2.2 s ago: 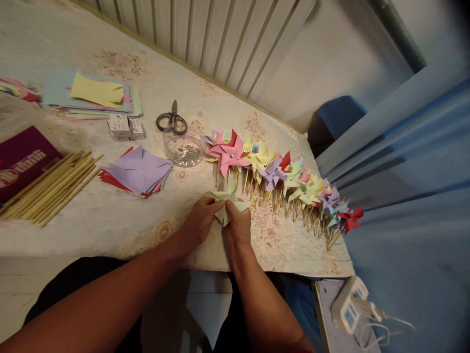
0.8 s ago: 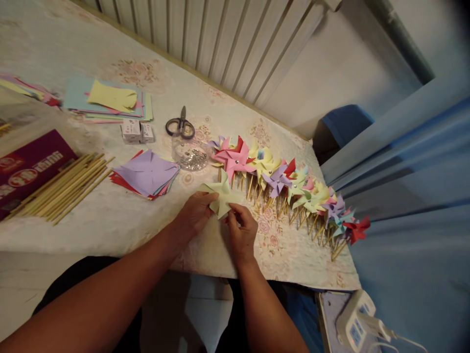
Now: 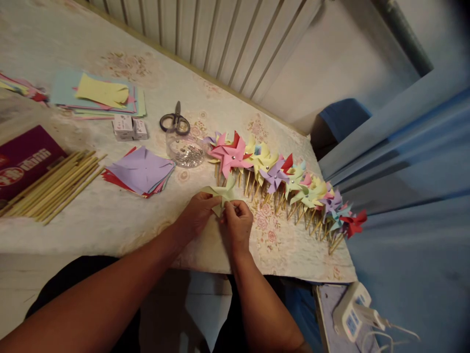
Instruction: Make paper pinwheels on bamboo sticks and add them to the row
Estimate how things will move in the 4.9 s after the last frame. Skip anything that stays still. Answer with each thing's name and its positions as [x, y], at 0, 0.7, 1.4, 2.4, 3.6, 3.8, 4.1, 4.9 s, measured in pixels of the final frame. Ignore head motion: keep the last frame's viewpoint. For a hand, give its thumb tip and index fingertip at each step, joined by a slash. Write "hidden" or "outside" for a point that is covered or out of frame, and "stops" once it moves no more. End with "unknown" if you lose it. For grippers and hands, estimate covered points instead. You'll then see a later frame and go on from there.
pale green paper pinwheel: [224, 194] [227, 194] [227, 194] [227, 194] [217, 198] [211, 198] [204, 199] [202, 198]
left hand: [228, 200]/[225, 203] [231, 200]/[224, 203] [231, 201]/[226, 204] [228, 200]/[226, 204] [214, 203]/[215, 202] [209, 202]/[208, 205] [202, 202]/[197, 207] [203, 200]/[200, 202]
right hand: [227, 202]/[227, 209] [228, 202]/[229, 210] [229, 201]/[231, 212] [235, 203]/[237, 204] [237, 193]/[240, 191] [224, 163]/[224, 165] [188, 144]/[186, 148] [187, 145]/[185, 149]

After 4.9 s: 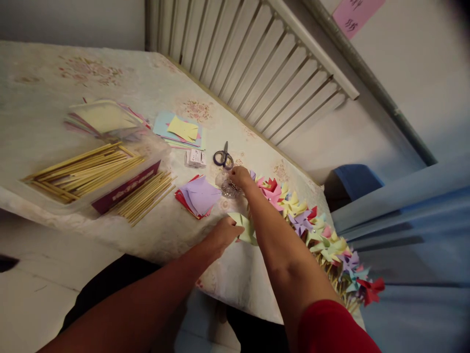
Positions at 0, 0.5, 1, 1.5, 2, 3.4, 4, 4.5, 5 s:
pale green paper pinwheel: [245, 228] [249, 224] [253, 215] [257, 218] [257, 219] [267, 228] stops
silver thumbtack: hidden [249, 186] hidden hidden hidden [262, 235] stops
left hand: [245, 230]/[244, 232] [247, 226]/[245, 229] [254, 218]/[249, 221] [258, 221]/[254, 221] [258, 222]/[253, 225] [268, 235]/[260, 237] [265, 235]/[258, 239] [261, 236]/[261, 241] [256, 236]/[257, 241]
right hand: [233, 178]/[229, 179] [251, 188]/[250, 190] [251, 254]/[247, 260] [250, 253]/[246, 255] [251, 252]/[246, 255] [268, 238]/[263, 243] stops

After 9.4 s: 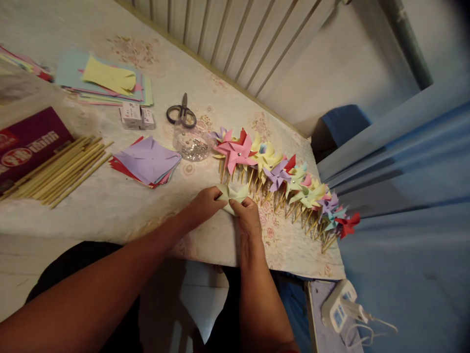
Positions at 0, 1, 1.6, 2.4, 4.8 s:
pale green paper pinwheel: [232, 196] [221, 195] [214, 196] [206, 193] hidden
left hand: [227, 202]/[229, 200] [220, 196]/[216, 192] [215, 196]/[211, 195] [205, 195]/[205, 192] unknown
right hand: [229, 201]/[229, 197] [231, 211]/[226, 208] [230, 210]/[227, 205] [229, 208]/[227, 209] [43, 205]/[45, 206]

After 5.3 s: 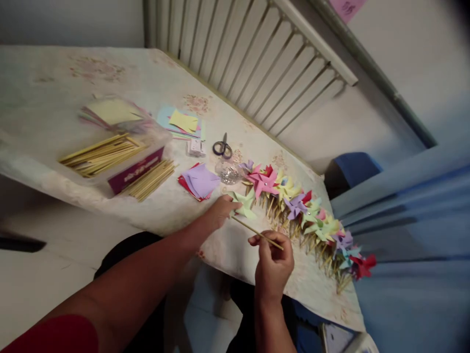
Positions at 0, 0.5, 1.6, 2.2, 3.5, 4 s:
pale green paper pinwheel: [245, 204] [244, 202] [253, 209] [258, 213] stops
bamboo stick: [257, 232] [260, 233] [274, 218] [281, 217] stops
left hand: [246, 204]/[241, 205] [244, 203]/[239, 203] [254, 210]/[250, 208] [261, 215]/[258, 213] [265, 217]/[262, 214] [264, 216]/[262, 214]
right hand: [262, 237]/[265, 239] [269, 241]/[269, 236] [274, 224]/[270, 214] [283, 214]/[280, 216] stops

